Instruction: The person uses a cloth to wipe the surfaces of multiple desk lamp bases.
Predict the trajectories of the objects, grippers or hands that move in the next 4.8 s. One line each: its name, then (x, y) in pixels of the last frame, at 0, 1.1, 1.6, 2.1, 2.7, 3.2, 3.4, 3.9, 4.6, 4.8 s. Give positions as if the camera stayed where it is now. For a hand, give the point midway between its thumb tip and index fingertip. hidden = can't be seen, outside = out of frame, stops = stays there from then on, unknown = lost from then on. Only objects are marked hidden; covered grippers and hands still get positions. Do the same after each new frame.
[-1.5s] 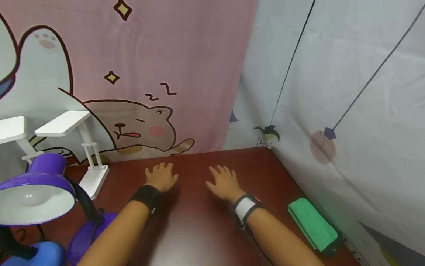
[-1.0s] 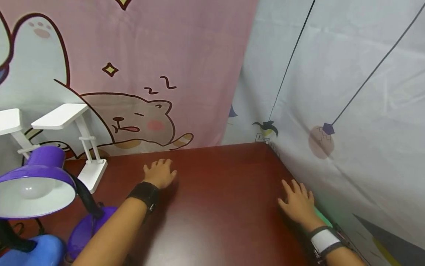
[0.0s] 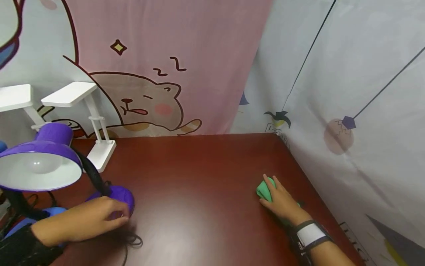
green cloth: (267, 190) (262, 187) (254, 181) (248, 179) (203, 168) (202, 172) (202, 171) (206, 172) (209, 168) (218, 153)
purple desk lamp: (74, 168) (128, 159) (196, 144) (202, 142) stops
left hand: (125, 222) (143, 202) (196, 181) (195, 173) (187, 165) (190, 166) stops
right hand: (263, 189) (263, 190) (252, 186) (248, 184) (201, 171) (204, 177) (206, 177) (209, 177) (212, 170) (220, 157)

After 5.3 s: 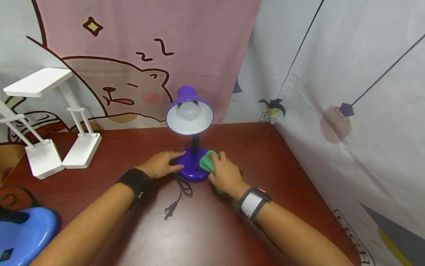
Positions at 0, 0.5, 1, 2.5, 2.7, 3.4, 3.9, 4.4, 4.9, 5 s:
green cloth: (207, 162) (204, 175) (208, 161) (185, 162) (180, 160) (185, 152) (186, 156) (186, 167) (155, 153) (145, 148)
left hand: (183, 161) (182, 161) (182, 160) (186, 153) (181, 151) (181, 151) (182, 157) (185, 170) (158, 144) (147, 137)
right hand: (211, 164) (205, 179) (211, 166) (189, 155) (188, 155) (195, 170) (194, 169) (194, 169) (181, 169) (169, 174)

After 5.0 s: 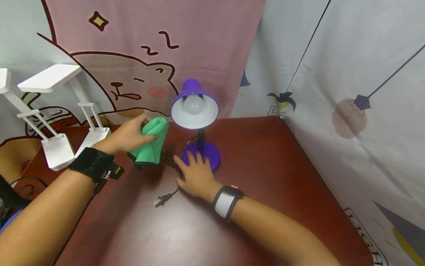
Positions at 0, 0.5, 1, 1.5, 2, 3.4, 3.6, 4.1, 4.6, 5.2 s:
green cloth: (151, 143) (155, 141) (166, 142) (166, 149) (179, 148) (216, 132) (213, 134) (205, 144) (200, 155) (188, 165)
purple desk lamp: (198, 128) (203, 126) (253, 111) (285, 103) stops
white folding desk lamp: (86, 105) (86, 105) (86, 105) (86, 105) (86, 105) (93, 106) (120, 109) (174, 126) (185, 128) (187, 128)
left hand: (153, 132) (155, 131) (166, 133) (166, 139) (177, 136) (107, 145) (130, 149) (185, 169) (179, 156) (181, 151)
right hand: (175, 168) (184, 166) (233, 150) (264, 139) (193, 146) (221, 135) (219, 138) (211, 148) (206, 158) (191, 169)

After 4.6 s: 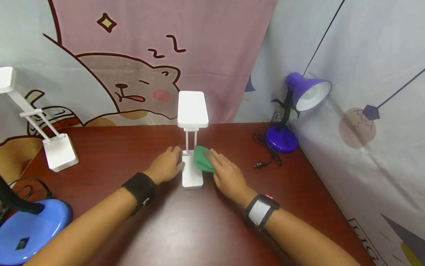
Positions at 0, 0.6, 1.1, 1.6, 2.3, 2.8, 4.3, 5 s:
green cloth: (204, 159) (191, 169) (191, 169) (191, 174) (194, 186) (200, 174) (212, 172) (185, 159)
right hand: (209, 162) (194, 173) (194, 173) (193, 177) (194, 190) (202, 174) (205, 158) (192, 146)

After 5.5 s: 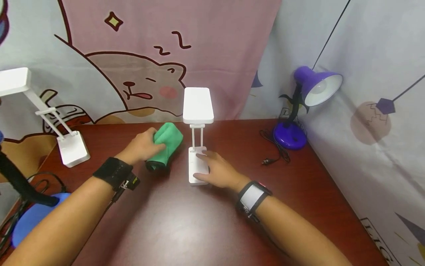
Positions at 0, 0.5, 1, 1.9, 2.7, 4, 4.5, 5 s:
green cloth: (165, 145) (184, 156) (183, 160) (179, 152) (198, 140) (170, 141) (174, 142) (196, 145)
white folding desk lamp: (197, 128) (197, 128) (197, 128) (198, 128) (199, 127) (248, 107) (257, 106) (257, 106)
left hand: (159, 142) (181, 154) (182, 159) (179, 150) (191, 138) (161, 140) (168, 140) (191, 144)
right hand: (194, 165) (196, 171) (196, 171) (197, 171) (196, 171) (239, 147) (214, 148) (192, 144)

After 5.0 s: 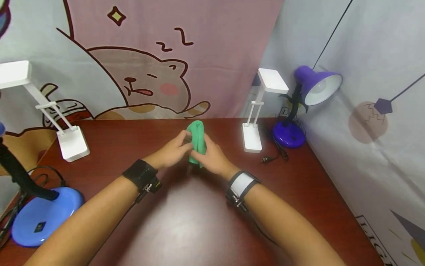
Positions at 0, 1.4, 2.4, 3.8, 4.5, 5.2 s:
green cloth: (197, 142) (202, 150) (210, 146) (199, 155) (197, 168) (213, 144)
blue desk lamp: (20, 177) (21, 174) (140, 141) (195, 131) stops
left hand: (192, 141) (31, 201) (149, 163) (186, 152) stops
right hand: (193, 141) (208, 144) (215, 142) (201, 159) (196, 170) (214, 144)

